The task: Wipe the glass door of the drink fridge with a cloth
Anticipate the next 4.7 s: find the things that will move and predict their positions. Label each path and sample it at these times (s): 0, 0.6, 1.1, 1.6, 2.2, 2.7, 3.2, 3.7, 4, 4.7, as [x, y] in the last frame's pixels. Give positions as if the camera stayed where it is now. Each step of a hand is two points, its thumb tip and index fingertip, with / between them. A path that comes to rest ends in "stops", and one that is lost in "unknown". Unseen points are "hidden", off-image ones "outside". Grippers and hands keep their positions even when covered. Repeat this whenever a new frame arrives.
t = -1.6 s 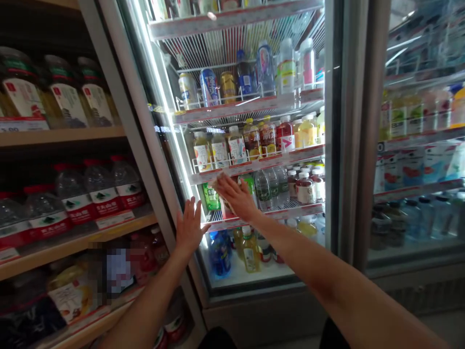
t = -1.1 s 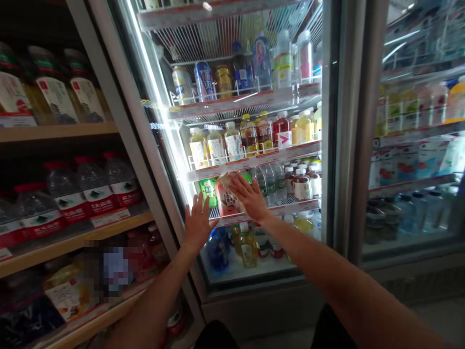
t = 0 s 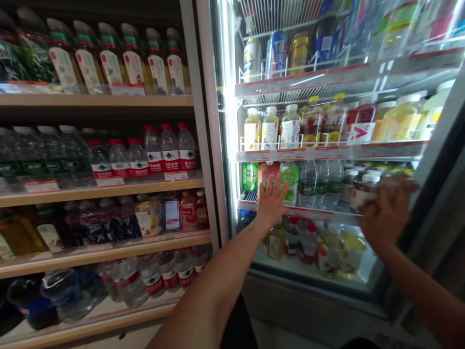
small beige cloth: [391, 189] [315, 189] [343, 187] [348, 186] [416, 195] [388, 192] [352, 197] [320, 202] [377, 197] [240, 162]
left hand: [286, 209]/[287, 182] [283, 206]/[286, 182] [285, 203]/[287, 181] [281, 206]/[287, 184] [279, 207]/[288, 186] [279, 207]/[286, 186] [281, 208]/[286, 186] [280, 209]/[286, 187] [291, 212]/[292, 190] [257, 168]/[242, 152]
right hand: [364, 206]/[375, 187] [328, 203]/[321, 187] [344, 205]/[335, 189] [344, 204]/[339, 188] [374, 203]/[381, 184] [363, 208]/[365, 192] unknown

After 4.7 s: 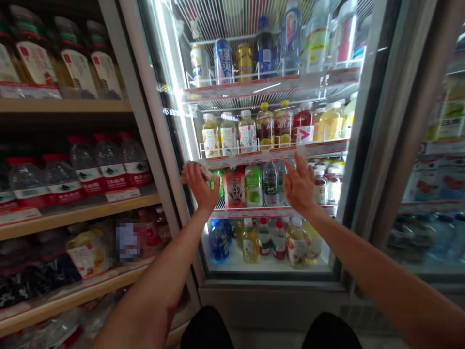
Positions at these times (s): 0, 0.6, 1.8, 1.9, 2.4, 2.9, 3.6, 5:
small beige cloth: [196, 173] [224, 182] [243, 217] [227, 199] [185, 175] [221, 196] [189, 175] [225, 151]
left hand: [216, 176]/[198, 161] [231, 188]/[224, 173] [235, 219]/[248, 212] [226, 208]/[236, 200] [203, 188]/[202, 174] [219, 205]/[228, 196] [204, 187]/[202, 172] [230, 162]/[230, 146]
right hand: [285, 176]/[283, 161] [280, 189]/[274, 171] [283, 189]/[275, 176] [284, 190]/[275, 177] [283, 191]/[274, 175] [283, 191]/[275, 175] [285, 194]/[274, 180] [284, 195]/[274, 181]

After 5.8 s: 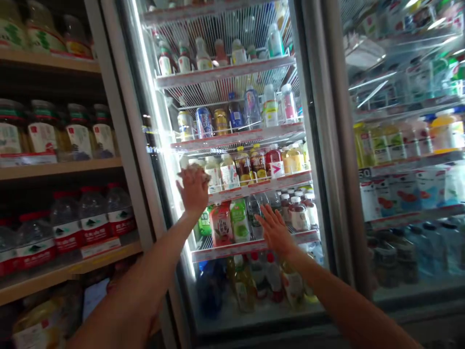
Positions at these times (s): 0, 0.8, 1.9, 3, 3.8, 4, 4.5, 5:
small beige cloth: [195, 175] [224, 193] [290, 166] [266, 225] [286, 225] [301, 220] [318, 227] [313, 222]
left hand: [207, 184]/[201, 170] [226, 202]/[216, 183] [221, 215]/[207, 196] [230, 246]/[221, 225] [233, 250]/[222, 227] [232, 251]/[223, 228] [231, 252]/[225, 229] [232, 255]/[226, 231]
right hand: [268, 230]/[255, 217] [224, 204]/[217, 191] [282, 182]/[279, 165] [277, 234]/[264, 222] [287, 236]/[282, 219] [299, 233]/[295, 217] [303, 237]/[298, 221] [300, 234]/[301, 216]

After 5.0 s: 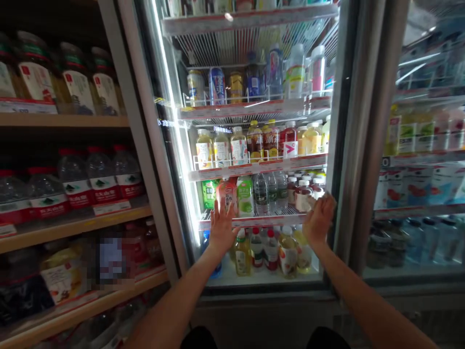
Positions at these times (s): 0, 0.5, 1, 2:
small beige cloth: [322, 204] [295, 195] [268, 200] [203, 230]
left hand: [236, 227]/[232, 204] [234, 227]/[232, 205] [231, 231]/[232, 209] [179, 238]/[177, 217]
right hand: [305, 213]/[311, 197] [287, 204]/[289, 188] [273, 208]/[260, 199] [206, 228]/[191, 226]

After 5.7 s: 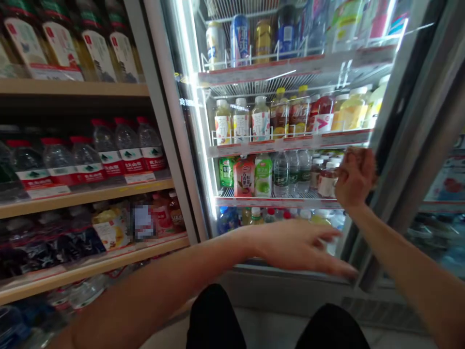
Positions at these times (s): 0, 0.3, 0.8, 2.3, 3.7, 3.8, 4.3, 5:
small beige cloth: [357, 165] [348, 213] [339, 206] [239, 169] [206, 76] [259, 86] [254, 86] [192, 62]
left hand: [310, 235]/[309, 209] [251, 202]/[259, 185] [237, 205]/[246, 188] [248, 194]/[242, 176] [227, 91]/[220, 66] [251, 101]/[255, 77] [244, 98]/[250, 75] [215, 76]/[206, 52]
right hand: [339, 171]/[342, 156] [343, 211]/[348, 194] [332, 203]/[338, 186] [247, 187]/[242, 170] [300, 105]/[306, 72] [300, 106]/[305, 73] [287, 79]/[292, 39] [286, 83]/[290, 43]

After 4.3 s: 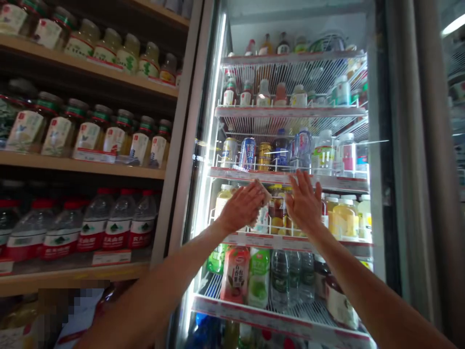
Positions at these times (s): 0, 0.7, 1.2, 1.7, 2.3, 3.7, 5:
small beige cloth: [259, 194] [210, 171] [237, 176] [261, 201] [221, 179] [245, 200] [261, 195]
left hand: [249, 201]/[256, 186] [227, 181]/[224, 166] [243, 190]/[244, 174] [252, 210]/[258, 195] [236, 194]/[234, 176] [243, 215]/[248, 199] [255, 204]/[260, 186]

